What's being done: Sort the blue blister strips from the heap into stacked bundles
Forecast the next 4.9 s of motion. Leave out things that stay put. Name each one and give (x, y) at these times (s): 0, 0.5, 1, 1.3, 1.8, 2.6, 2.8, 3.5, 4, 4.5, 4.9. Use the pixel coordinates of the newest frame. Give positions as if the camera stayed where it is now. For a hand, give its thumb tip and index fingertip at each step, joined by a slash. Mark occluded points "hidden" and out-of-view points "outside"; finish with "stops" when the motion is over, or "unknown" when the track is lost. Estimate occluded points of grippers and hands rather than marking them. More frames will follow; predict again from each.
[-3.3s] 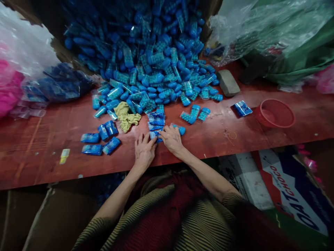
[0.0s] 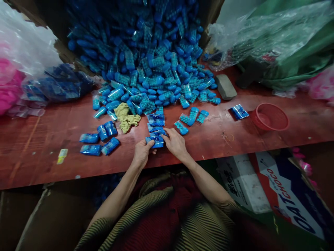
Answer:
blue bottle of tablets: (181, 128) (181, 128) (181, 128) (181, 128) (181, 128) (181, 128) (180, 126) (177, 132) (172, 141) (166, 142) (159, 145)
left hand: (157, 141)/(154, 143) (155, 139)/(151, 144) (151, 137)/(148, 141) (153, 133)/(150, 142) (157, 136)/(156, 141) (161, 136)/(157, 143) (157, 136)/(153, 144) (152, 134)/(152, 144) (152, 137)/(152, 146) (154, 136)/(153, 144) (157, 137)/(157, 140)
right hand: (163, 134)/(162, 129) (160, 137)/(160, 129) (163, 133)/(161, 127) (168, 127)/(164, 128) (163, 137)/(160, 130) (165, 132)/(167, 141) (178, 128)/(182, 126) (179, 131)/(174, 126) (172, 140)/(168, 136) (168, 143)/(164, 137) (164, 149)/(157, 138)

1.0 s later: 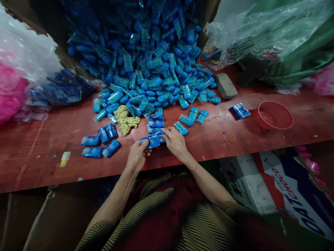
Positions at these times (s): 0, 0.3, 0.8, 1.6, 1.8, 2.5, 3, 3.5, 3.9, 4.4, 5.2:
blue bottle of tablets: (181, 128) (181, 128) (181, 128) (181, 128) (179, 127) (176, 133) (171, 142) (165, 144) (159, 147) (157, 147) (161, 146)
blue printed sleeve: (151, 141) (154, 140) (157, 141) (159, 139) (158, 139) (157, 139) (156, 141) (159, 143) (157, 145) (157, 146) (160, 145)
left hand: (150, 139)/(148, 143) (152, 135)/(150, 144) (156, 138)/(155, 143) (159, 139)/(156, 146) (155, 138)/(152, 146) (151, 137)/(152, 146) (150, 139)/(151, 148) (153, 138)/(152, 146) (155, 139)/(156, 142) (158, 146)/(158, 141) (161, 144)/(164, 144)
right hand: (162, 135)/(160, 129) (166, 129)/(163, 130) (161, 139)/(159, 132) (164, 134)/(166, 143) (177, 130)/(181, 127) (178, 133)/(173, 128) (171, 142)/(167, 138) (167, 145)/(163, 139) (163, 151)/(156, 140) (161, 162)/(156, 134) (168, 150)/(159, 136)

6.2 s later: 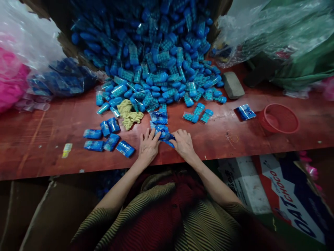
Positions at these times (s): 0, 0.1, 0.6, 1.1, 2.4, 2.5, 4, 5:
blue bottle of tablets: (190, 117) (190, 117) (190, 117) (190, 117) (190, 117) (190, 117) (190, 117) (176, 138)
blue printed sleeve: (168, 141) (166, 141) (161, 141) (160, 138) (160, 134) (160, 135) (162, 138) (161, 139)
left hand: (158, 140)/(160, 132) (158, 138)/(159, 130) (164, 139)/(163, 141) (163, 135)/(160, 138) (164, 133)/(162, 138) (163, 133)/(163, 136) (160, 137)/(159, 142) (156, 137)/(158, 142)
right hand: (170, 140)/(172, 136) (171, 137)/(171, 137) (165, 141)/(166, 142) (164, 136)/(164, 140) (165, 132)/(165, 139) (166, 130)/(167, 138) (165, 132)/(162, 130) (177, 143)/(172, 136)

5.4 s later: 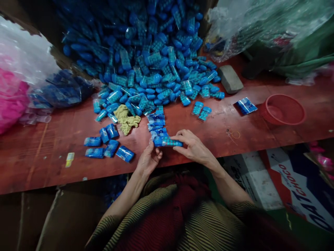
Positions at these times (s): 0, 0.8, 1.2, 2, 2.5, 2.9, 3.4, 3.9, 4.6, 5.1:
blue bottle of tablets: (172, 143) (163, 144) (160, 146) (160, 146) (160, 146) (159, 145) (160, 146) (162, 148) (161, 147) (115, 151)
blue printed sleeve: (158, 142) (159, 143) (158, 144) (157, 144) (158, 146) (157, 144) (158, 145) (161, 146) (160, 146) (116, 151)
left hand: (154, 139)/(155, 145) (156, 139)/(157, 142) (157, 141)/(158, 138) (163, 147)/(165, 143) (164, 148)/(165, 145) (165, 148)/(168, 142) (166, 146)/(168, 141) (166, 150)/(170, 146) (168, 147)/(171, 143) (113, 154)/(124, 152)
right hand: (175, 147)/(168, 139) (164, 151)/(159, 143) (166, 151)/(162, 136) (168, 152)/(163, 131) (167, 150)/(163, 130) (165, 156)/(162, 132) (164, 156)/(162, 133) (167, 161)/(161, 133) (168, 153)/(161, 134) (162, 145)/(157, 137)

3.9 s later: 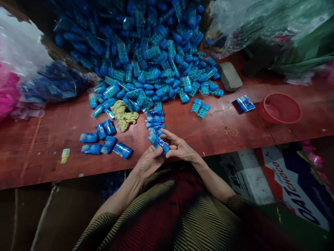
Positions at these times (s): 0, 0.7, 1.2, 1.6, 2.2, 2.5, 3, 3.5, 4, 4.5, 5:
blue bottle in printed sleeve: (108, 144) (108, 144) (108, 144) (103, 140) (89, 143) stops
blue bottle of tablets: (160, 144) (159, 143) (112, 147) (109, 143) (103, 138) stops
blue bottle in printed sleeve: (91, 149) (91, 149) (91, 149) (91, 149) (73, 151) stops
blue printed sleeve: (159, 143) (158, 142) (112, 147) (109, 143) (103, 138) stops
blue printed sleeve: hidden hidden (156, 133) (156, 133) (152, 132) (154, 135) (150, 140) (154, 132) (157, 138) (162, 134) (157, 137)
left hand: (164, 146)/(168, 143) (166, 143)/(169, 140) (109, 150)/(121, 148) (129, 142)/(126, 132) (150, 137)/(148, 127) (152, 139)/(153, 132) (145, 132)/(148, 141) (147, 128)/(155, 138) (154, 136)/(155, 133) (159, 134)/(162, 126) (161, 155)/(164, 148)
right hand: (165, 157)/(159, 129) (166, 150)/(159, 131) (160, 142)/(155, 134) (135, 143)/(129, 136) (159, 142)/(155, 141) (159, 133)/(161, 125) (152, 136)/(148, 133) (152, 136)/(149, 135) (159, 136)/(161, 137) (153, 118)/(144, 114) (165, 149)/(159, 146)

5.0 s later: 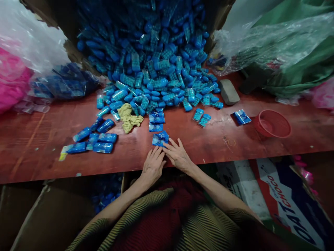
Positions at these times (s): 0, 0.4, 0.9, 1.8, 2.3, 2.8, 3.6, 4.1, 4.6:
blue printed sleeve: (160, 142) (162, 146) (163, 147) (161, 148) (161, 148) (161, 151) (162, 146) stops
blue printed sleeve: (156, 128) (156, 128) (156, 128) (156, 126) (157, 125) (159, 128) (161, 137) (158, 138) (159, 139)
left hand: (163, 160)/(165, 153) (157, 148)/(158, 140) (160, 151)/(159, 141) (157, 127)/(157, 119) (150, 126)/(154, 121) (155, 147)/(159, 140) (158, 148)/(162, 141) (159, 150)/(161, 142) (158, 154)/(160, 150)
right hand: (167, 154)/(161, 150) (165, 153)/(161, 148) (164, 157)/(162, 155) (156, 124)/(152, 114) (159, 124)/(155, 117) (165, 153)/(162, 153) (166, 141)/(161, 137) (156, 129)/(152, 124) (161, 146)/(157, 140)

